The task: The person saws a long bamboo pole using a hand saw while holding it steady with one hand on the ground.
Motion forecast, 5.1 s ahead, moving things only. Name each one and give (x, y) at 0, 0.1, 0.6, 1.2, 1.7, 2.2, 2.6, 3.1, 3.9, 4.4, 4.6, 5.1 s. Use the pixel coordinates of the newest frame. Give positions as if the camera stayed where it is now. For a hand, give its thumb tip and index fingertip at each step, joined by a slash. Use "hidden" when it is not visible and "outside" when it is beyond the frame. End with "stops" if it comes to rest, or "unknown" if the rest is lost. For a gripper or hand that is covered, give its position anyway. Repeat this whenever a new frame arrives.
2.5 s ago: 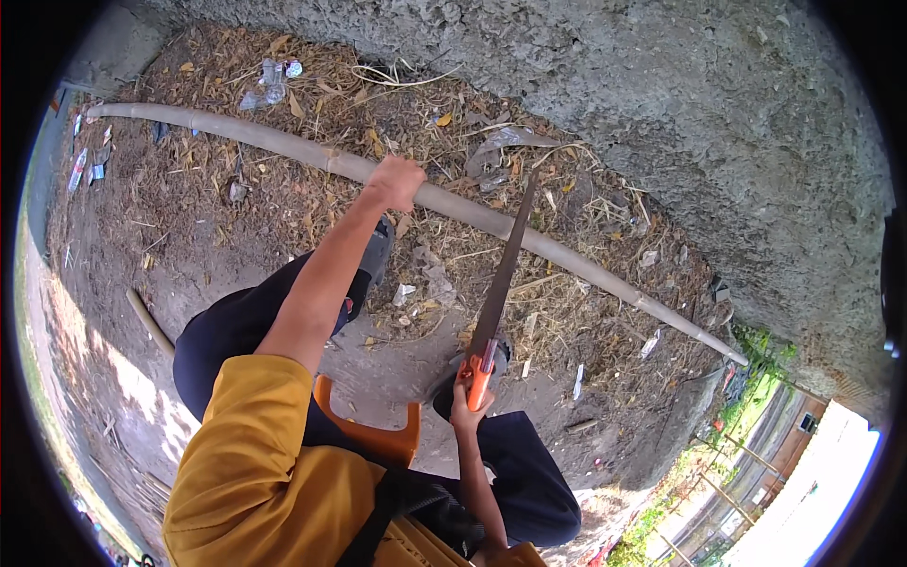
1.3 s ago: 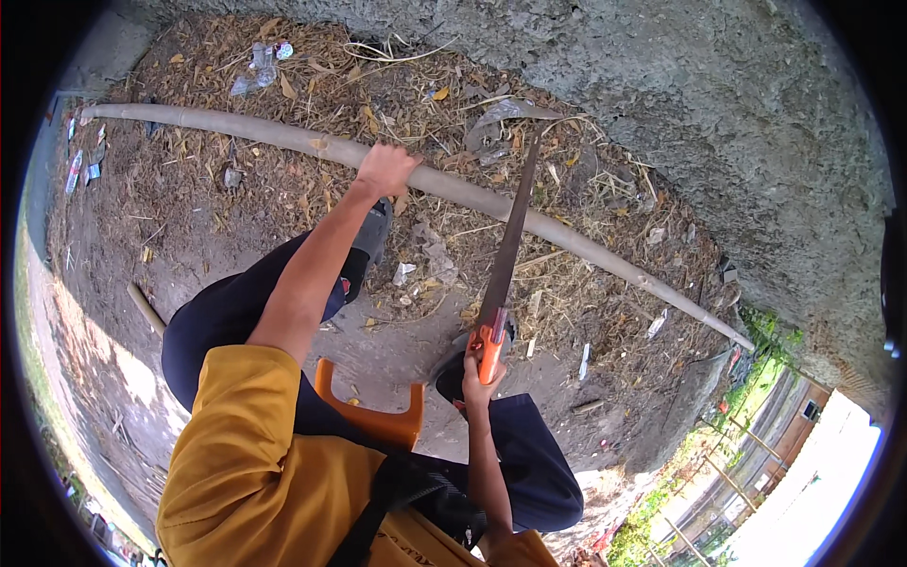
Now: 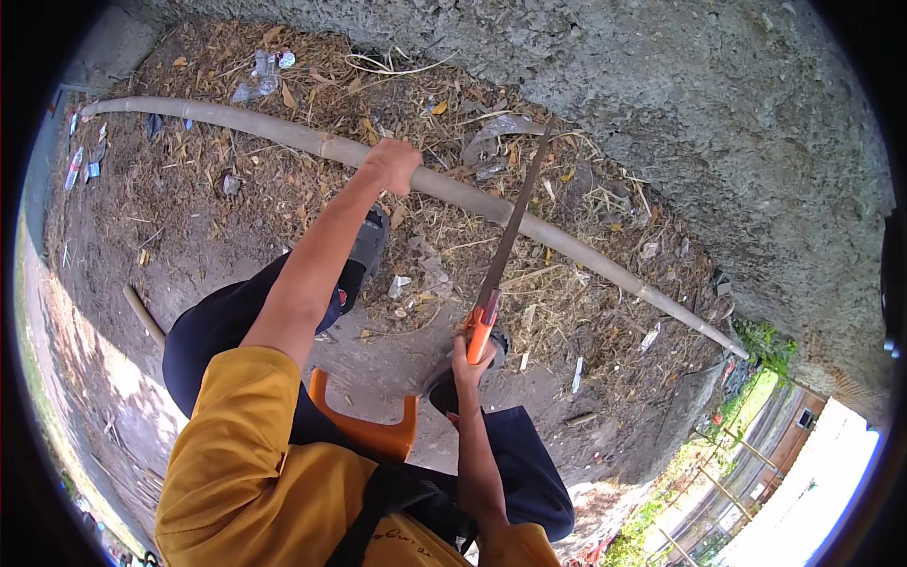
hand saw with orange handle: (506, 247) (505, 256) (506, 252) (489, 296) (493, 295) (491, 293) (484, 301) (488, 311) (584, 329) (527, 319) (527, 314) (495, 280)
long bamboo pole: (429, 183) (432, 183) (434, 181) (430, 185) (428, 193) (426, 194) (423, 197) (424, 199) (414, 209) (421, 201) (421, 197) (427, 196)
left hand: (398, 182)/(408, 171) (397, 182)/(407, 171) (400, 179)/(406, 169) (398, 184)/(408, 175) (397, 190)/(407, 176) (400, 198)/(410, 174) (395, 202)/(410, 174) (398, 199)/(411, 174) (384, 209)/(399, 187) (386, 200)/(401, 187) (390, 198)/(407, 181) (402, 192)/(420, 171)
right hand: (458, 336)/(464, 350) (455, 343)/(461, 358) (455, 342)/(456, 351) (452, 365)/(454, 378) (459, 375)/(461, 386) (456, 374)/(458, 384) (447, 383)/(450, 389) (457, 405)/(462, 415) (549, 426)/(546, 436) (500, 413)/(496, 413) (498, 405)/(493, 401) (463, 376)/(461, 373)

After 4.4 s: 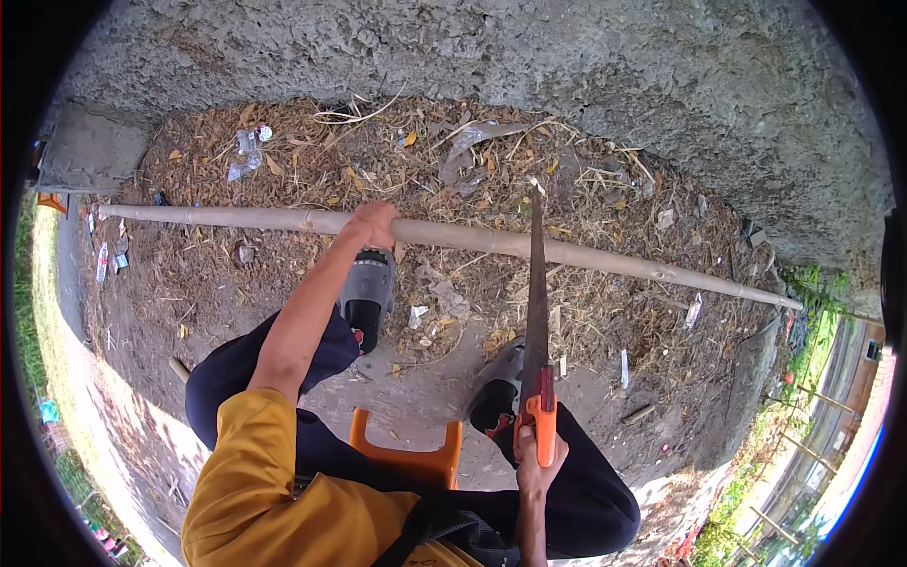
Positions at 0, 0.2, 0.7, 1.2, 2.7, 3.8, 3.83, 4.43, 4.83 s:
hand saw with orange handle: (537, 322) (535, 316) (502, 290) (499, 271) (504, 258) (499, 279) (507, 267) (500, 283) (508, 269)
left hand: (384, 237)/(397, 222) (388, 235)/(400, 215) (397, 227)/(408, 203) (397, 219)/(409, 200) (403, 223)/(411, 210) (404, 228)/(415, 206) (405, 226)/(417, 206) (401, 222)/(410, 209) (400, 223)/(408, 210)
right hand: (526, 423)/(523, 425) (521, 416)/(517, 412) (489, 392)/(487, 389) (475, 365)/(481, 375) (485, 358)/(489, 365) (476, 371)/(483, 381) (481, 361)/(488, 371) (474, 379)/(481, 390) (487, 363)/(490, 369)

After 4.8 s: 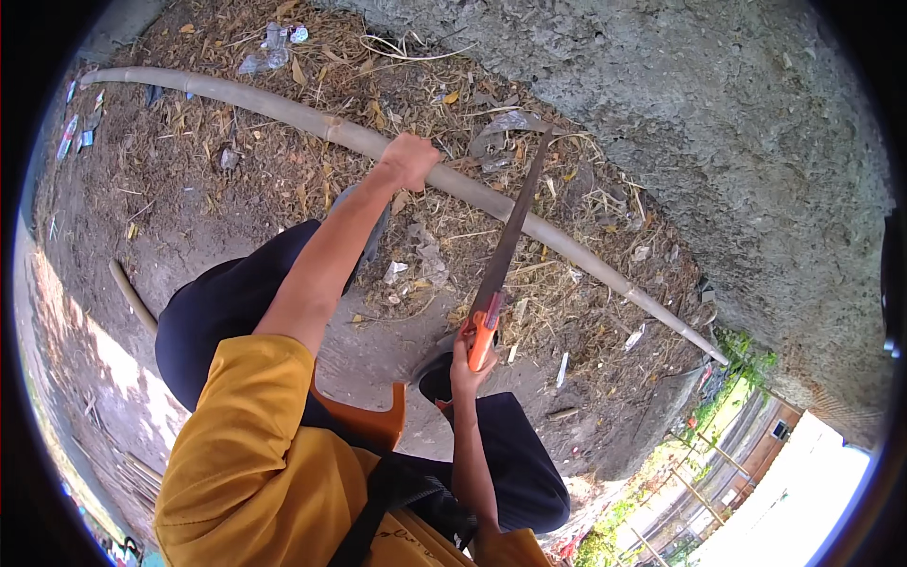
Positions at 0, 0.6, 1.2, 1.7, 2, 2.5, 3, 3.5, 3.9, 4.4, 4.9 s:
hand saw with orange handle: (505, 254) (491, 277) (509, 248) (509, 246) (510, 238) (508, 246) (505, 254) (493, 272) (501, 265) (490, 271) (491, 278)
right hand: (460, 336)/(462, 342) (448, 354)/(452, 369) (460, 330)/(464, 343) (463, 328)/(468, 339) (467, 321)/(470, 334) (466, 325)/(470, 338) (461, 335)/(465, 345) (449, 357)/(452, 368) (459, 347)/(460, 355) (446, 349)/(450, 362) (451, 348)/(452, 363)

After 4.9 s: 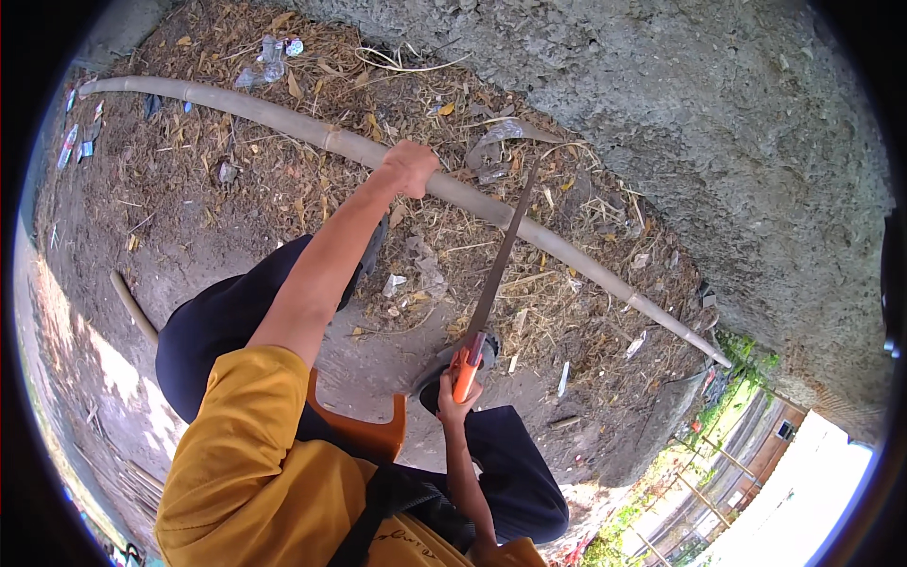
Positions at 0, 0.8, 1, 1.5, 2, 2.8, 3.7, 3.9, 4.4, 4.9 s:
hand saw with orange handle: (489, 288) (513, 255) (511, 261) (489, 311) (492, 311) (486, 302) (486, 278) (494, 271) (485, 283) (494, 272)
long bamboo pole: (439, 186) (442, 185) (439, 190) (431, 193) (427, 199) stops
left hand: (410, 183)/(420, 173) (413, 185)/(426, 175) (413, 189)/(430, 174) (406, 192)/(427, 171) (402, 196)/(424, 175) (392, 202)/(402, 193) stops
right hand: (450, 359)/(452, 374) (473, 337)/(476, 350) (470, 343)/(470, 356) (451, 400)/(453, 403) (460, 394)/(461, 384) (456, 387)/(460, 373) (440, 360)/(443, 361) (445, 349)/(448, 358) (439, 361)/(441, 369) (448, 352)/(450, 360)

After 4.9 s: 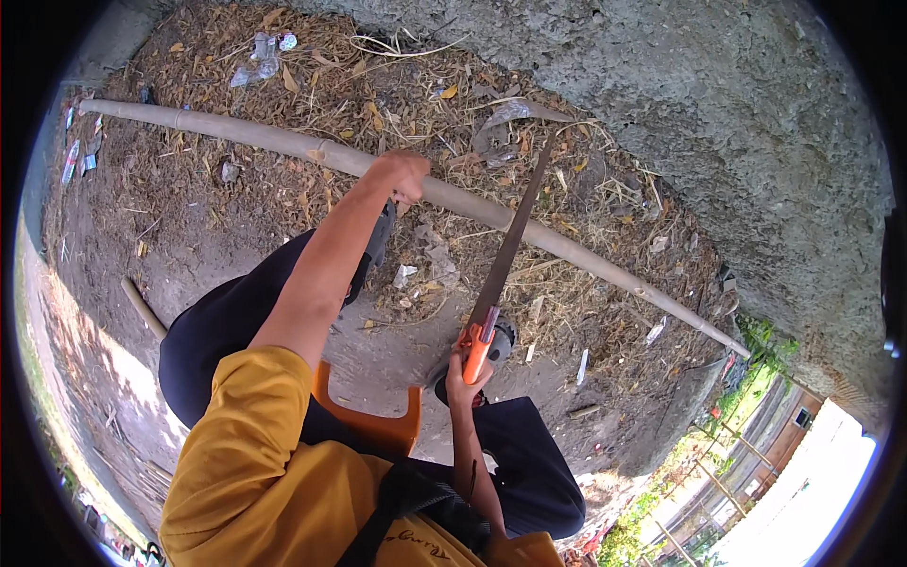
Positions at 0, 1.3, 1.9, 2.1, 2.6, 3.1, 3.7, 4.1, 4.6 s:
hand saw with orange handle: (505, 261) (511, 238) (498, 273) (515, 234) (500, 256) (500, 265) (513, 232) (520, 226) (496, 252)
right hand: (459, 345)/(461, 354) (463, 323)/(467, 336) (451, 347)/(453, 349) (462, 322)/(466, 331) (455, 342)/(457, 348) (450, 348)/(455, 338) (466, 313)/(471, 323) (473, 308)/(478, 319) (446, 340)/(452, 350)

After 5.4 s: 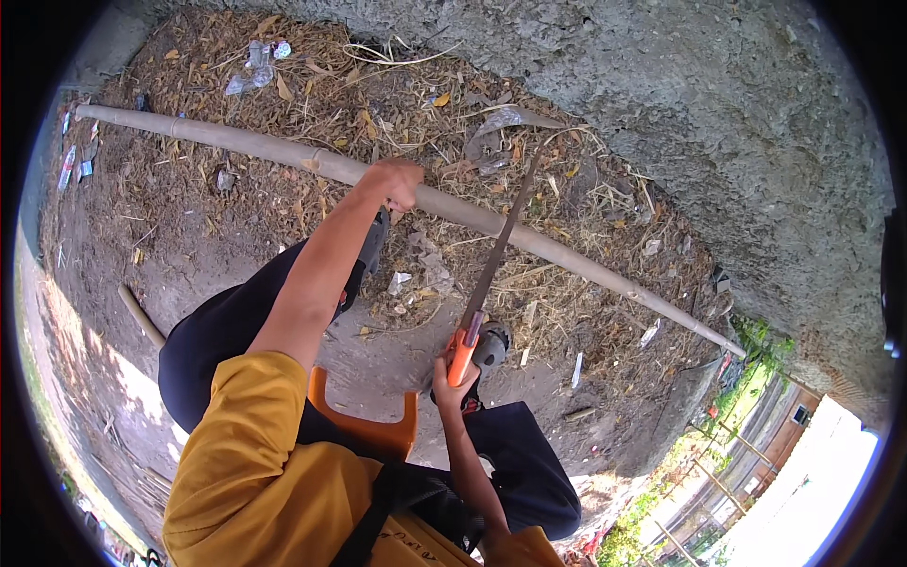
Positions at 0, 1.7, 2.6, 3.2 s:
hand saw with orange handle: (492, 264) (483, 276) (550, 340) (516, 330)
left hand: (389, 200)/(397, 195) (400, 203)/(409, 189) (402, 203)/(412, 185) (402, 190)/(417, 152)
right hand: (440, 352)/(446, 340) (438, 350)/(444, 366) (497, 416)/(497, 422) (474, 404)/(476, 405)

